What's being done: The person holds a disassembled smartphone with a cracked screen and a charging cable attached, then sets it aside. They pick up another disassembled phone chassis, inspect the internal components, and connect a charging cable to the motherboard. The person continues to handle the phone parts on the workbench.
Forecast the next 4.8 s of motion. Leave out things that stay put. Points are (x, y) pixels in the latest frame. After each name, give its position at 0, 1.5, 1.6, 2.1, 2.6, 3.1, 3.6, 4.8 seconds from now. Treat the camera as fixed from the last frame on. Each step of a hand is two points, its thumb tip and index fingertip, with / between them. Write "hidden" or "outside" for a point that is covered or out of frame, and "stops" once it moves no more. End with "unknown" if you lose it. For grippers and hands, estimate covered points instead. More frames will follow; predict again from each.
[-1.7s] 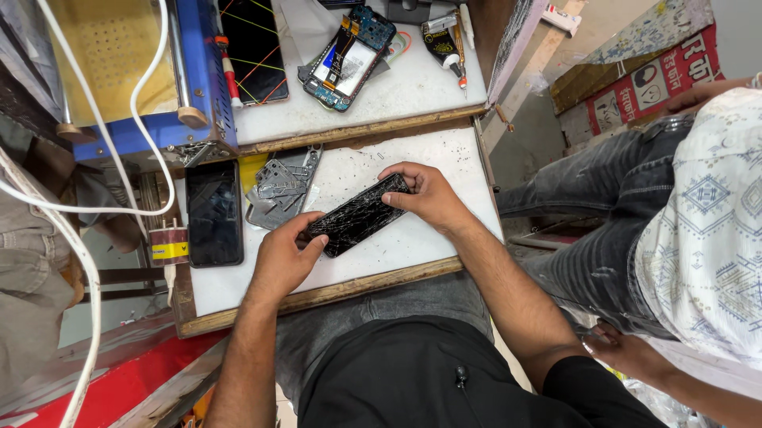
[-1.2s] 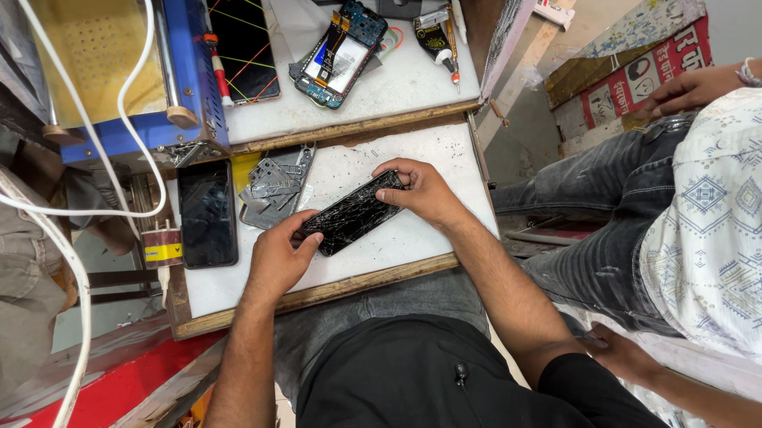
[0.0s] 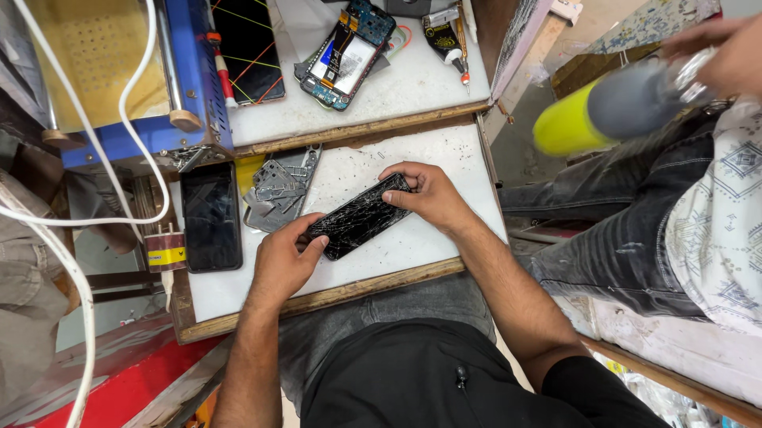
cracked-screen smartphone with open back: (358, 216) (359, 215) (358, 215) (359, 215) (359, 215) (359, 214) (361, 215) (364, 232)
left hand: (326, 239)/(321, 214) (327, 236)/(321, 211) (326, 236)/(321, 211) (327, 237)/(321, 212) (329, 237)/(321, 212) (329, 235)/(322, 211) (328, 236)/(321, 212) (328, 264)/(321, 239)
right hand: (385, 196)/(379, 180) (384, 193)/(378, 176) (383, 193)/(377, 177) (384, 192)/(378, 176) (385, 192)/(379, 175) (386, 191)/(379, 175) (385, 191)/(378, 174) (371, 211)/(380, 222)

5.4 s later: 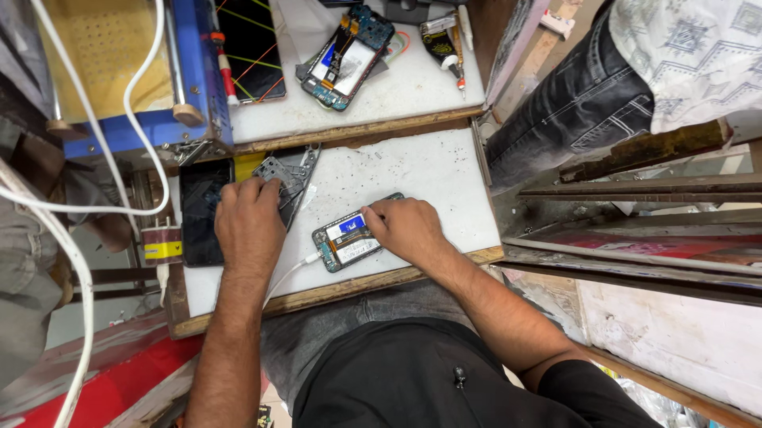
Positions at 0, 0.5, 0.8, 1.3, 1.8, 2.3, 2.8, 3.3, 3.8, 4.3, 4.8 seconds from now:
cracked-screen smartphone with open back: (360, 233) (359, 234) (359, 234) (367, 230) (365, 232) (361, 221) (362, 219) (360, 218) (362, 219) (364, 222) (344, 196)
small black plastic speaker cover: (274, 178) (281, 189) (279, 223) (330, 254) (305, 267) (331, 253) (334, 253) (332, 251) (332, 251) (334, 259) (334, 245)
white charging cable: (286, 275) (286, 275) (286, 275) (286, 275) (286, 275) (286, 275) (286, 275) (286, 275) (286, 275) (296, 300) (315, 292)
left hand: (272, 199)/(276, 182) (260, 190)/(261, 178) (267, 225)/(261, 206) (315, 253)/(315, 236) (296, 253)/(294, 241) (324, 238)/(317, 221) (346, 271)/(328, 237) (344, 269)/(325, 242) (335, 270)/(321, 240) (327, 245)/(323, 231) (314, 240)/(316, 236)
right hand: (364, 212)/(373, 220) (403, 184)/(387, 190) (405, 182)/(386, 183) (370, 267)/(356, 264) (382, 256)/(377, 204) (377, 248)/(370, 230) (364, 262)/(353, 248) (363, 262)/(352, 248) (360, 279)/(348, 267) (365, 279)/(352, 271) (368, 249)/(371, 213)

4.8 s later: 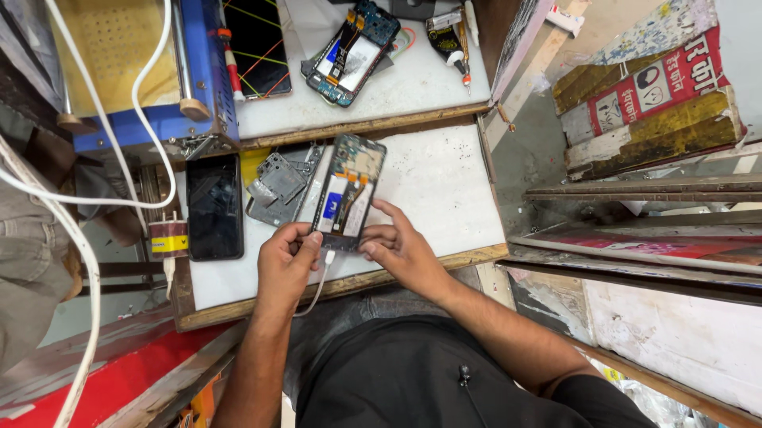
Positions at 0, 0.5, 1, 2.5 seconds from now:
cracked-screen smartphone with open back: (349, 193) (354, 194) (360, 199) (344, 207)
white charging cable: (319, 288) (329, 291) (330, 295) (301, 295)
left hand: (318, 236)/(321, 232) (333, 242)/(338, 240) (338, 249)/(339, 249) (301, 243)/(317, 233)
right hand: (372, 246)/(375, 209) (363, 243)/(358, 218) (360, 249)/(360, 222) (359, 215)/(350, 204)

